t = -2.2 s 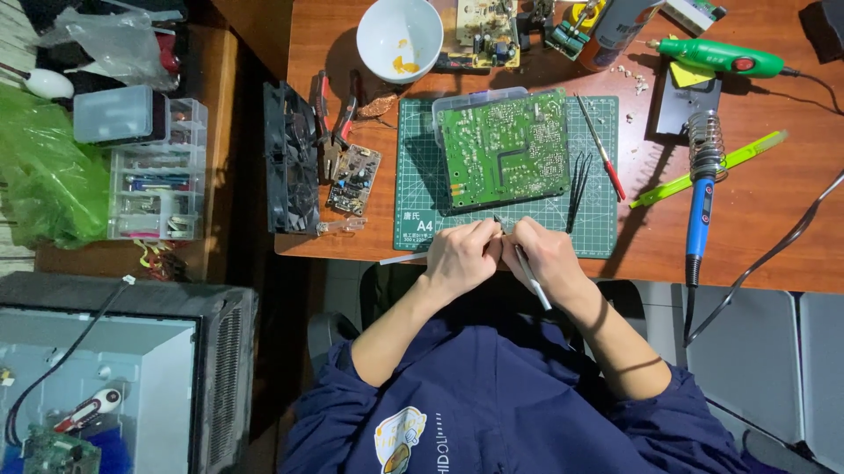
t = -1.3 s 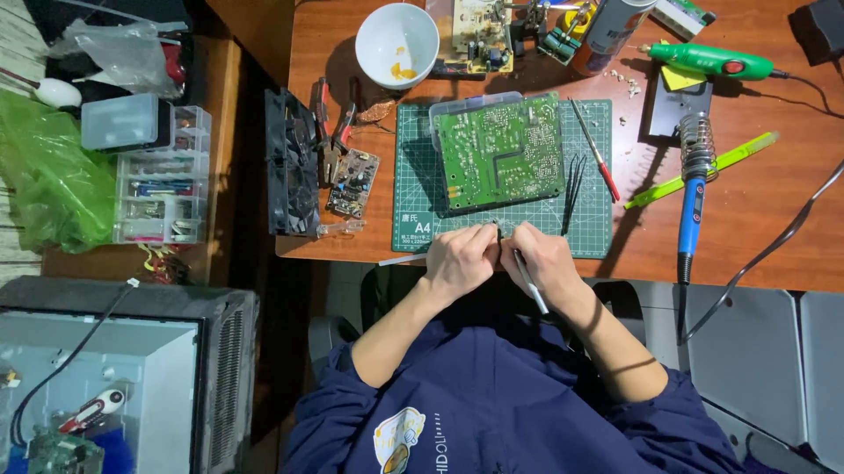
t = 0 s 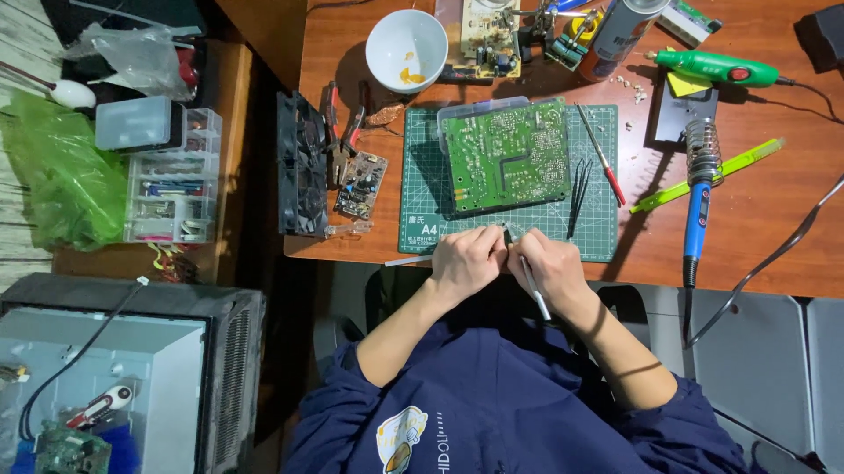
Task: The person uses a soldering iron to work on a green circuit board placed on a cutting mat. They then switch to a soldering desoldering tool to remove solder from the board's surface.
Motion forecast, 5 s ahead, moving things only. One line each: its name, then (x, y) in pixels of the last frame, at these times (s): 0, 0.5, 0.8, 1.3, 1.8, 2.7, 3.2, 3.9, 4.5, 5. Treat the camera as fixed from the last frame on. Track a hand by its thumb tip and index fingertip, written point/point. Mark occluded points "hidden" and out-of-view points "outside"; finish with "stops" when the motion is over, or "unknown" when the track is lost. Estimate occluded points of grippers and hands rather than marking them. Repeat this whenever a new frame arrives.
silver craft knife: (529, 275) (524, 270) (525, 270) (527, 272) (527, 269) (535, 275) (569, 272) (568, 264) (568, 270) (546, 273)
thin grey strip: (423, 258) (423, 258) (422, 258) (422, 256) (418, 257) (396, 246) (406, 248) (416, 247) stops
left hand: (500, 240)/(490, 254) (497, 238)/(489, 253) (497, 239)/(490, 253) (497, 237)/(490, 251) (493, 238)/(488, 252) (468, 231)/(481, 222) (488, 231)/(491, 231) (497, 231)/(506, 221) (497, 229)/(499, 224) (497, 232)/(493, 240)
right hand: (519, 245)/(523, 259) (516, 242)/(521, 253) (517, 242)/(522, 254) (518, 241)/(522, 255) (517, 240)/(523, 252) (524, 243)/(527, 256) (557, 239)/(562, 243) (560, 232)/(559, 243) (552, 242)/(553, 242) (526, 242)/(532, 255)

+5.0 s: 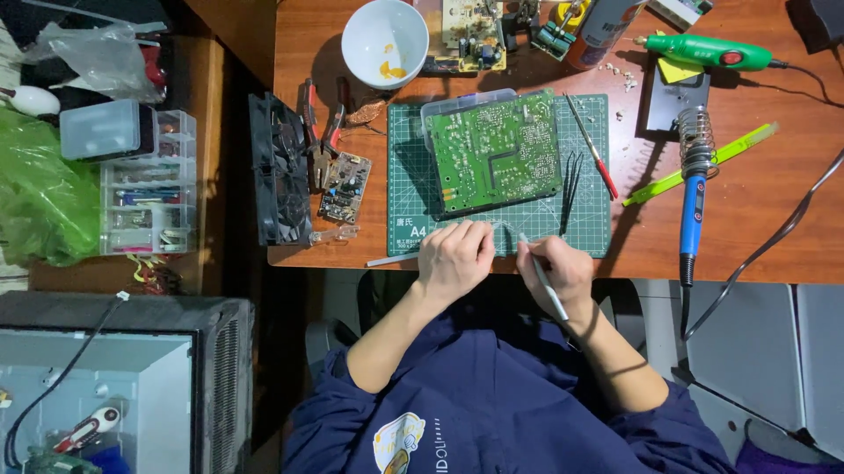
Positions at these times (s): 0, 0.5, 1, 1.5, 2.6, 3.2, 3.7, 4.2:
silver craft knife: (541, 274) (530, 276) (531, 275) (534, 276) (529, 278) (530, 277) (527, 276) (519, 270)

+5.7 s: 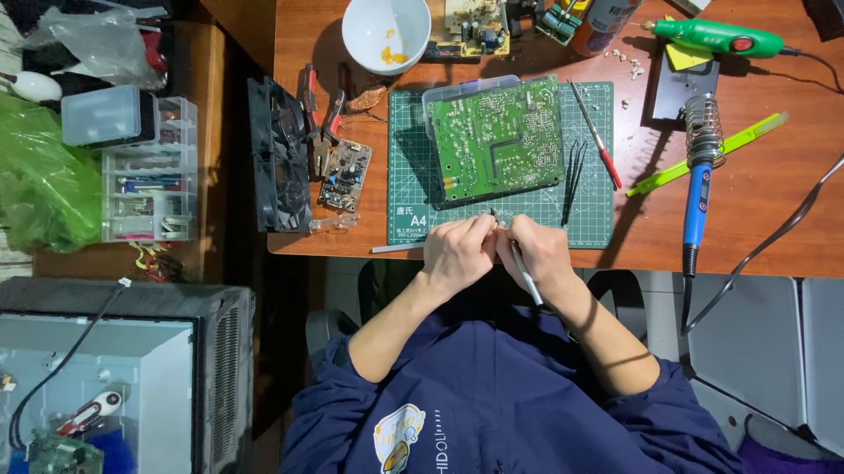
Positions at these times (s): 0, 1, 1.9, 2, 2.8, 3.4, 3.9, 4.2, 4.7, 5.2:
silver craft knife: (518, 261) (525, 264) (545, 252) (544, 252) (544, 256) (544, 252) (546, 249) (544, 253) (551, 255) (542, 259)
left hand: (492, 228)/(483, 242) (488, 229)/(482, 244) (492, 223)/(487, 234) (493, 223)/(487, 234) (493, 222)/(488, 232) (494, 224)/(491, 229) (494, 225)/(493, 226) (495, 224)/(493, 225) (495, 224)/(496, 224) (491, 215)/(491, 216)
right hand: (507, 229)/(516, 248) (511, 230)/(520, 252) (538, 222)/(536, 231) (537, 223)/(534, 232) (537, 233)/(530, 241) (538, 233)/(524, 235) (537, 230)/(526, 227) (535, 233)/(531, 239) (539, 230)/(533, 233) (523, 233)/(528, 239)

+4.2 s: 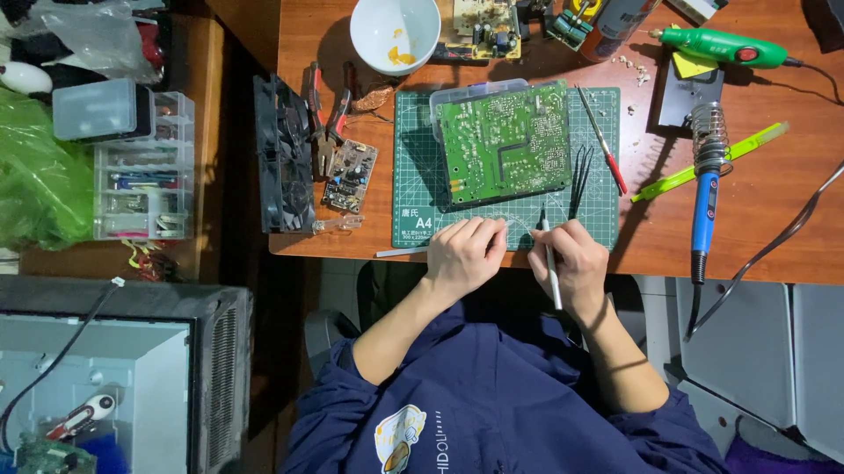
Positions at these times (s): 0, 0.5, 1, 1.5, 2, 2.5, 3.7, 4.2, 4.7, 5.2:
silver craft knife: (550, 258) (557, 261) (549, 265) (546, 268) (536, 269) (531, 269) (533, 271) (523, 265) (534, 270) (535, 272)
left hand: (502, 229)/(500, 230) (502, 229)/(503, 228) (499, 220)/(498, 220) (498, 223)/(497, 224) (497, 225)/(499, 223) (494, 227)/(494, 236) (495, 229)/(490, 245) (496, 228)/(491, 244) (496, 226)/(491, 228) (498, 227)/(489, 224)
right hand: (541, 238)/(537, 244) (546, 235)/(540, 238) (530, 238)/(535, 244) (523, 237)/(531, 246) (519, 240)/(524, 245) (515, 241)/(521, 252) (518, 241)/(526, 256) stops

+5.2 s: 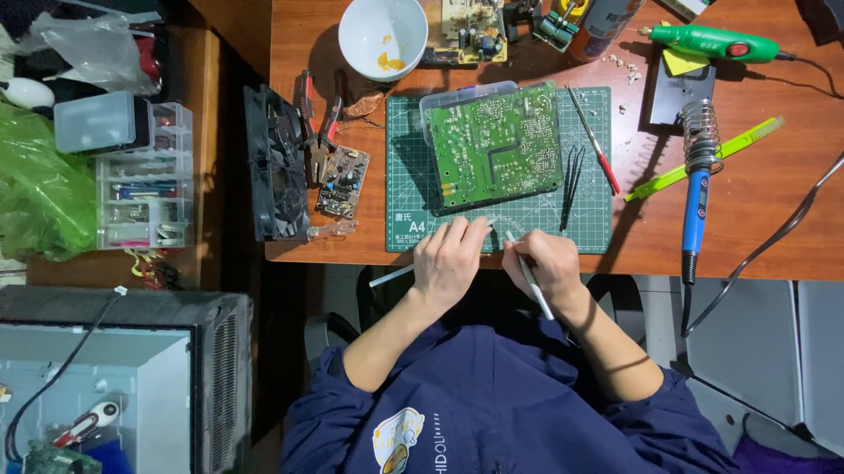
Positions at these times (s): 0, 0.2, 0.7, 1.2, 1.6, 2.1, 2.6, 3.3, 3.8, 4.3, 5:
left hand: (490, 230)/(482, 227) (489, 229)/(478, 228) (485, 232)/(483, 228) (485, 231)/(485, 233) (487, 231)/(482, 241) (487, 231)/(481, 245) stops

